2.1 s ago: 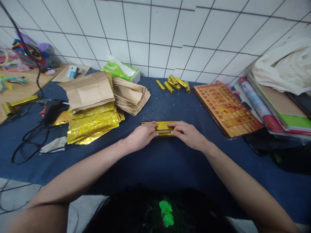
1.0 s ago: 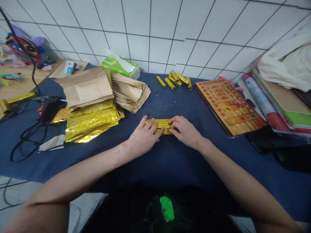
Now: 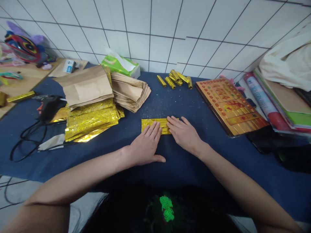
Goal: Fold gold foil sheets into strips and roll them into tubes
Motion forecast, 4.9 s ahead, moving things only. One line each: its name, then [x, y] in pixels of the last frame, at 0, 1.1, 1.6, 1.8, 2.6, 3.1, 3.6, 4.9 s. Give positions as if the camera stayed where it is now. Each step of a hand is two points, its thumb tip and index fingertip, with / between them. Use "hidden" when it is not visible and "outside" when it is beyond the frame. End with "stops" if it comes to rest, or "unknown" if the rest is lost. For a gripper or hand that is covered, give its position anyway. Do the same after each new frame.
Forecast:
left hand: [165, 161]/[162, 129] [166, 160]/[161, 129] [167, 160]/[160, 128] [167, 161]/[161, 128] [168, 155]/[158, 125] [166, 152]/[163, 121] [167, 150]/[159, 121] [160, 158]/[156, 126]
right hand: [171, 129]/[166, 124] [168, 133]/[166, 124] [167, 134]/[166, 124] [158, 142]/[161, 122] [165, 138]/[165, 117] unknown

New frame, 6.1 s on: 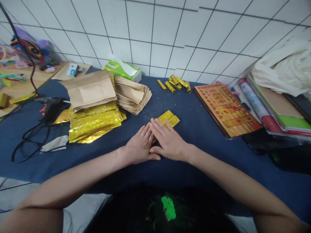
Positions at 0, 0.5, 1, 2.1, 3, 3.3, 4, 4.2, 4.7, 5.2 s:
left hand: [161, 160]/[156, 130] [165, 167]/[157, 134] [162, 160]/[161, 132] [171, 166]/[164, 136] [164, 166]/[162, 137] [165, 165]/[162, 136] [152, 138]/[162, 139] [154, 147]/[162, 138] [158, 134]/[157, 139] [156, 132]/[157, 133]
right hand: [152, 148]/[152, 124] [163, 127]/[158, 115] unknown

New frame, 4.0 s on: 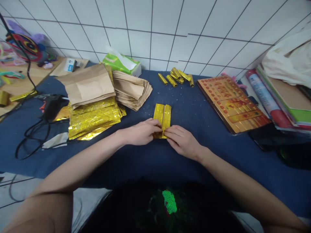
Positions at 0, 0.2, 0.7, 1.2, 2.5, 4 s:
left hand: [153, 135]/[163, 135] [155, 143]/[163, 134] [158, 131]/[158, 135] [157, 128]/[158, 129] [161, 132]/[166, 128] [165, 143]/[167, 126]
right hand: [169, 139]/[162, 136] [171, 134]/[165, 135] [170, 128]/[168, 130] [169, 126]/[168, 129] [169, 126]/[161, 123] [170, 126]/[166, 127]

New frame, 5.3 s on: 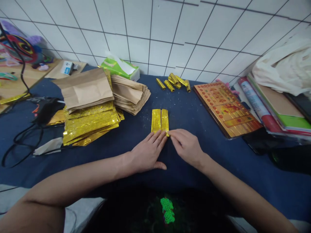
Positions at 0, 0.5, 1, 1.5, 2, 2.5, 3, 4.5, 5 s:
folded gold foil sheet: [160, 122] [159, 123] [160, 123] [170, 133] [171, 136] [172, 139] [165, 142] [161, 150] [160, 143]
left hand: [168, 169]/[167, 137] [166, 168]/[162, 136] [159, 167]/[154, 137] [156, 144]/[155, 131] [155, 140]/[157, 129] [156, 141]/[157, 127] [159, 132]/[155, 138] [157, 134]/[154, 137] [156, 132]/[151, 134]
right hand: [173, 136]/[166, 133] [169, 150]/[165, 138] [169, 150]/[166, 138] [158, 165]/[157, 151] [162, 151]/[159, 147] [159, 128]/[164, 131] [163, 128]/[165, 131] [163, 128]/[166, 137] [165, 127]/[169, 136]

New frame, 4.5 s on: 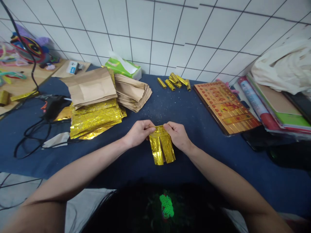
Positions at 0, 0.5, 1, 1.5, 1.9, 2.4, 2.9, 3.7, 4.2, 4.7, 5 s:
folded gold foil sheet: [162, 145] [161, 139] [160, 136] [158, 134] [156, 132] [157, 134] stops
left hand: [158, 130]/[155, 133] [157, 128]/[152, 130] [157, 127]/[151, 129] [155, 125]/[149, 128] [152, 124]/[151, 119] [150, 126]/[154, 123] [155, 137]/[157, 131] [156, 146]/[157, 131] [155, 145]/[159, 130] [154, 144]/[159, 130] [156, 146]/[159, 130]
right hand: [163, 124]/[167, 133] [165, 123]/[169, 133] [165, 124]/[169, 131] [165, 124]/[167, 132] [163, 124]/[166, 131] [163, 126]/[165, 126] [160, 136]/[161, 129] [161, 146]/[157, 138] [162, 152]/[159, 144] [161, 150]/[158, 147] [160, 147]/[159, 147]

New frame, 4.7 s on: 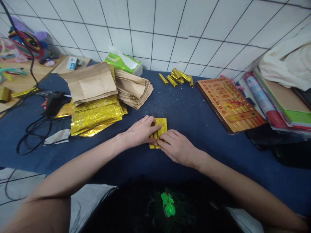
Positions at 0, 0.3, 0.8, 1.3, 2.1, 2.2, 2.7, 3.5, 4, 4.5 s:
left hand: [156, 141]/[161, 128] [158, 143]/[161, 127] [160, 137]/[158, 132] [157, 132]/[160, 130] [155, 135]/[162, 129] [156, 135]/[161, 128] [157, 134]/[159, 129] [156, 130]/[159, 129] [158, 127]/[159, 130] [158, 136]/[159, 127]
right hand: [162, 147]/[159, 144] [162, 144]/[160, 145] [161, 130]/[158, 133] [162, 127]/[160, 130] [167, 142]/[163, 143] [168, 142]/[163, 143] [167, 145]/[160, 144] [158, 140]/[156, 142] [158, 131]/[157, 136] [158, 129]/[159, 133]

